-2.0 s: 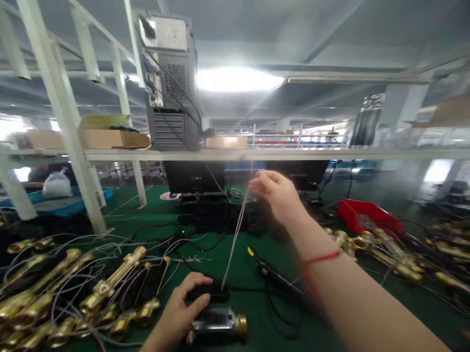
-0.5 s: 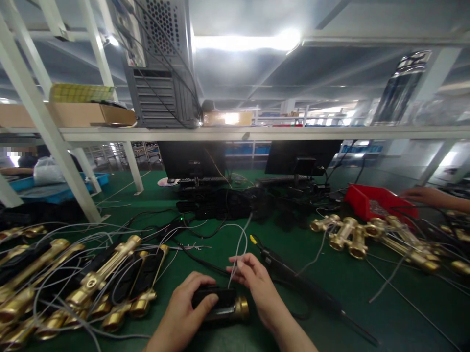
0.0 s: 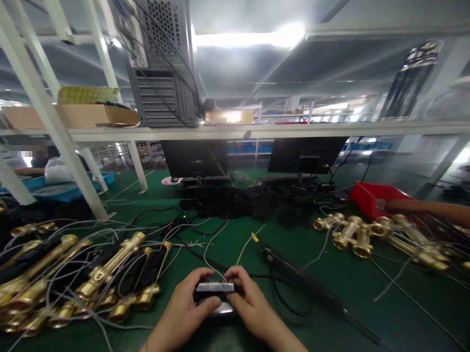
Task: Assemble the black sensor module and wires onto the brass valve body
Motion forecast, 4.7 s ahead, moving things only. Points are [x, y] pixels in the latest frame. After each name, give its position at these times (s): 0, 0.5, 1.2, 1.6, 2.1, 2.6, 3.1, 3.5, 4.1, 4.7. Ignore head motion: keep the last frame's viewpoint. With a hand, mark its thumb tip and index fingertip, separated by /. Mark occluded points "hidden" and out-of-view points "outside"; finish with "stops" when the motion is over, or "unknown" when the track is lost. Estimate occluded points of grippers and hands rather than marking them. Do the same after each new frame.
black sensor module cover: [214, 288] [216, 287] [216, 287] [217, 287] [216, 288] [214, 291] [212, 291] [213, 295] [213, 303] [214, 306]
brass valve body with gray wires: [219, 308] [221, 309] [223, 309] [222, 309] [216, 308] [215, 311] [214, 309] [214, 314] [214, 319] [214, 321]
left hand: [216, 297]/[213, 275] [209, 293]/[205, 266] [211, 298]/[218, 296] [210, 298]/[216, 296] [201, 297]/[203, 276] [197, 295]/[205, 285] [198, 294]/[204, 285] [197, 299]/[204, 289] [191, 303]/[204, 290] [225, 278]/[218, 292]
right hand: [227, 292]/[226, 282] [231, 289]/[225, 282] [231, 290]/[222, 283] [228, 294]/[223, 284] [228, 296]/[222, 285] [228, 294]/[223, 288] [229, 294]/[221, 285] [230, 298]/[221, 288] [224, 318]/[221, 293] [224, 320]/[221, 299]

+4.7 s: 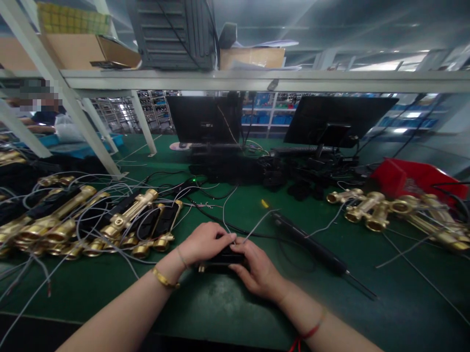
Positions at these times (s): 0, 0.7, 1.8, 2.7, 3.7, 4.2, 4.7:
left hand: [234, 235]/[227, 246] [226, 231]/[225, 236] [218, 263]/[222, 243] [226, 256]/[224, 249] [228, 273]/[225, 249] stops

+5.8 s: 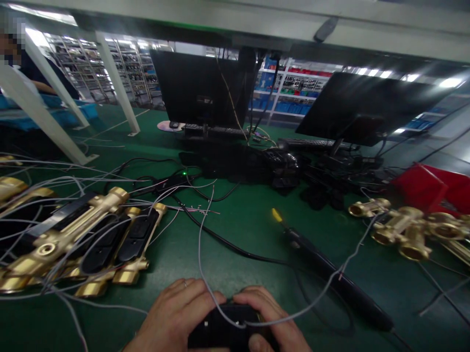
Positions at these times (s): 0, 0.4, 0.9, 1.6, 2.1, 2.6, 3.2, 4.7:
black sensor module cover: [226, 328] [225, 326] [224, 320] [221, 285] [223, 277] [224, 277] [225, 276] [225, 336]
brass valve body with gray wires: hidden hidden hidden [224, 310] [223, 306] [224, 306] [222, 305] outside
left hand: outside/[223, 307] outside/[220, 310] [225, 343]/[227, 310] [225, 288]/[224, 272] [227, 277]/[224, 272] [226, 278]/[223, 275] [226, 278]/[222, 274] outside/[221, 304]
right hand: [253, 348]/[236, 305] [247, 340]/[234, 305] [249, 328]/[238, 299] [248, 279]/[233, 281] [252, 277]/[235, 275] [246, 291]/[235, 279] [246, 287]/[237, 279] outside/[243, 326]

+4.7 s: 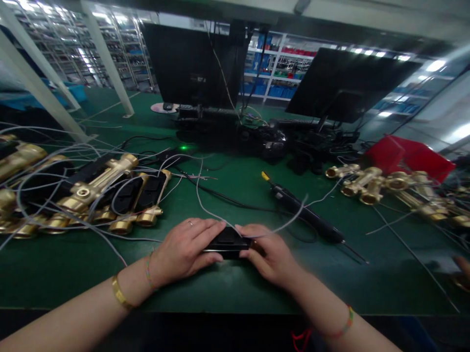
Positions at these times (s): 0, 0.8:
left hand: [222, 260]/[224, 225] [215, 251]/[223, 231]

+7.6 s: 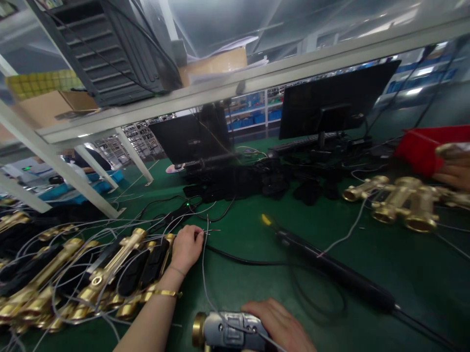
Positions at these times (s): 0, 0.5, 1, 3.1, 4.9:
black sensor module cover: hidden [246, 334] [255, 340] [250, 328] hidden
black electric screwdriver with yellow tape: [336, 271] [336, 271] [336, 271] [417, 201] [246, 298]
left hand: [200, 235]/[200, 236] [234, 292]/[226, 285] [238, 326]/[248, 328] [253, 347]/[241, 309] unknown

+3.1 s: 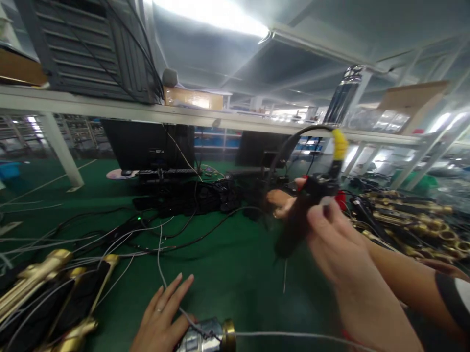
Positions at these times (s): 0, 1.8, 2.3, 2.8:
black electric screwdriver with yellow tape: [303, 215] [222, 279] [227, 278] [256, 262]
right hand: [312, 203]/[297, 188] [201, 339]/[185, 263] [178, 315]/[183, 313] [210, 301]/[196, 274]

